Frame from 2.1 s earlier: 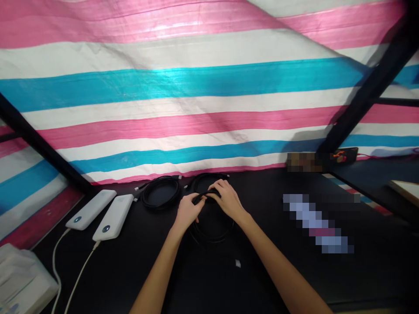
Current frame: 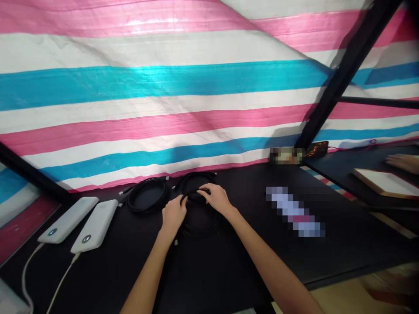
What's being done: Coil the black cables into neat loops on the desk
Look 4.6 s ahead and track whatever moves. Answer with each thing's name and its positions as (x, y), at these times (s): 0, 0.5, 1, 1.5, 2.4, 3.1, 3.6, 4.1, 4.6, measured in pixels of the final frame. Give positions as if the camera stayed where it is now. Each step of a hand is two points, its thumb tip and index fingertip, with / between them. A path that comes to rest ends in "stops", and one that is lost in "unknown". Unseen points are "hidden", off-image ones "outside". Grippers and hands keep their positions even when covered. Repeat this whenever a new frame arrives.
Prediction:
black cable with silver plugs: (200, 212) (200, 209) (193, 203) (191, 200) (193, 202) (195, 203) (195, 199) (197, 192) (198, 183)
left hand: (185, 198)/(186, 200) (184, 196)/(187, 197) (176, 192)/(180, 193) (172, 188)/(176, 191) (176, 191)/(178, 189) (180, 189)/(182, 192) (175, 188)/(183, 194) (186, 189)/(185, 187) (189, 194)/(181, 188)
right hand: (198, 191)/(198, 190) (198, 192)/(199, 192) (201, 188)/(206, 189) (200, 186)/(205, 196) (199, 187)/(197, 185) (203, 180)/(198, 184) (202, 183)/(200, 185) (210, 179)/(210, 185) (214, 178)/(211, 181)

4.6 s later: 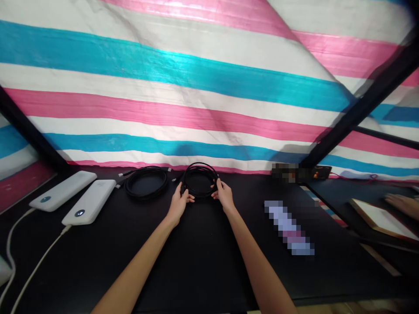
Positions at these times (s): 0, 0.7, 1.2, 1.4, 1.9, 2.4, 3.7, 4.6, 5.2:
black cable with silver plugs: (147, 182) (147, 182) (147, 182) (147, 182) (147, 182) (147, 182) (145, 162) (198, 195) (214, 183)
left hand: (189, 189)/(182, 182) (188, 190)/(188, 183) (195, 197)/(199, 193) (193, 196)/(198, 194) (190, 194)/(196, 192) (191, 192)/(191, 180) (135, 173)/(133, 168) (196, 204)/(193, 213) (182, 183)/(172, 163)
right hand: (217, 179)/(212, 182) (214, 184)/(217, 179) (213, 186)/(216, 181) (215, 186)/(216, 181) (218, 185)/(216, 181) (219, 183)/(219, 180) (217, 181)/(215, 178) (211, 178)/(209, 173) (214, 180)/(209, 175)

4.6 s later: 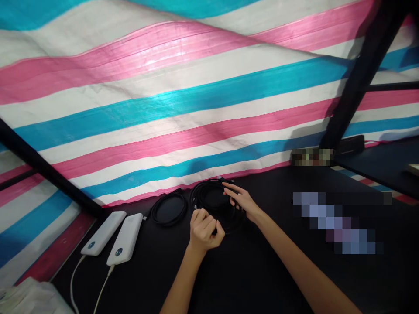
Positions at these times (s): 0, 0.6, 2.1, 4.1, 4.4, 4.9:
black cable with silver plugs: (217, 209) (229, 193) (195, 196) (205, 202) (209, 202) (210, 205)
left hand: (216, 220)/(216, 231) (197, 202)/(183, 187) (169, 196)/(177, 203) (176, 195)/(179, 194) (189, 204)/(177, 193) (196, 210)/(183, 193)
right hand: (225, 189)/(222, 184) (229, 190)/(222, 187) (221, 199)/(210, 206) (233, 179)/(225, 177) (227, 182)/(219, 178) (216, 219)/(203, 203)

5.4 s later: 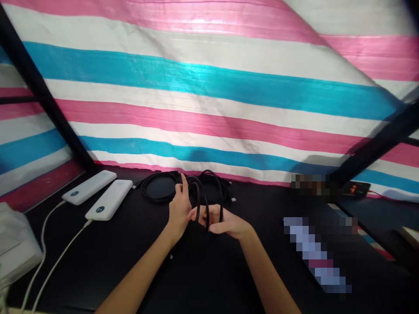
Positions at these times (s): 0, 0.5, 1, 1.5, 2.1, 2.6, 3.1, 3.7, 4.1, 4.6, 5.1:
black cable with silver plugs: (203, 202) (204, 206) (207, 212) (209, 208) (209, 194) (211, 198) (214, 189) (214, 185) (207, 181) (206, 180) (206, 211)
left hand: (184, 195)/(184, 173) (183, 192)/(186, 172) (200, 196)/(194, 179) (195, 187)/(192, 189) (191, 181)/(193, 191) (196, 185)/(197, 196) unknown
right hand: (211, 232)/(201, 223) (217, 210)/(202, 199) (220, 202)/(221, 221) (236, 210)/(229, 216) (228, 182)/(223, 187) (231, 184)/(231, 198) (238, 187)/(236, 200) (238, 186)/(233, 201) (228, 187)/(224, 206) (222, 185)/(220, 187) (212, 192)/(217, 181)

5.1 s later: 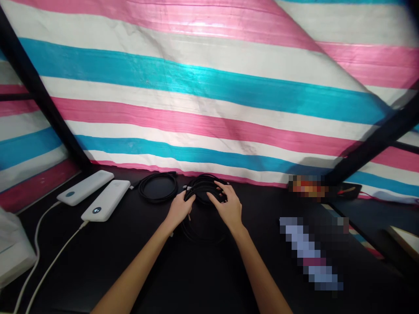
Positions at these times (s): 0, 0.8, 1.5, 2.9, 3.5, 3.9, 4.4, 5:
black cable with silver plugs: (205, 212) (202, 234) (207, 229) (215, 195) (209, 192) stops
left hand: (196, 195)/(193, 200) (199, 212)/(196, 207) (206, 212)/(204, 208) (205, 193)/(203, 205) (202, 192)/(202, 200) (211, 201)/(211, 204) (212, 201)/(208, 204) (216, 205)/(214, 222)
right hand: (210, 193)/(215, 182) (198, 209)/(197, 205) (206, 205)/(203, 191) (235, 186)/(234, 193) (221, 193)/(221, 190) (228, 191)/(228, 188) (225, 196)/(227, 192) (225, 199)/(228, 190)

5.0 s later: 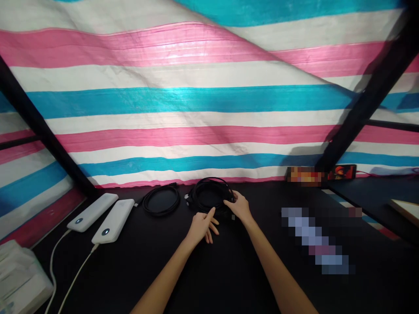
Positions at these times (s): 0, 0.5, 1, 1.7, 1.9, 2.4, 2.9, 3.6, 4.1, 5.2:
left hand: (216, 208)/(218, 225) (206, 218)/(212, 210) (207, 215)/(213, 211) (209, 215)/(212, 207) (208, 213)/(210, 207) (205, 212)/(212, 207) (212, 212)/(216, 208) (216, 211)/(216, 202) (216, 212)/(218, 205) (208, 212)/(216, 209)
right hand: (226, 201)/(228, 192) (231, 191)/(231, 196) (225, 201)/(230, 198) (228, 201)/(232, 196) (227, 197)/(232, 194) (227, 201)/(229, 193) (224, 201)/(228, 192) (227, 197)/(229, 187) (229, 199)/(233, 191) (228, 200)/(225, 198)

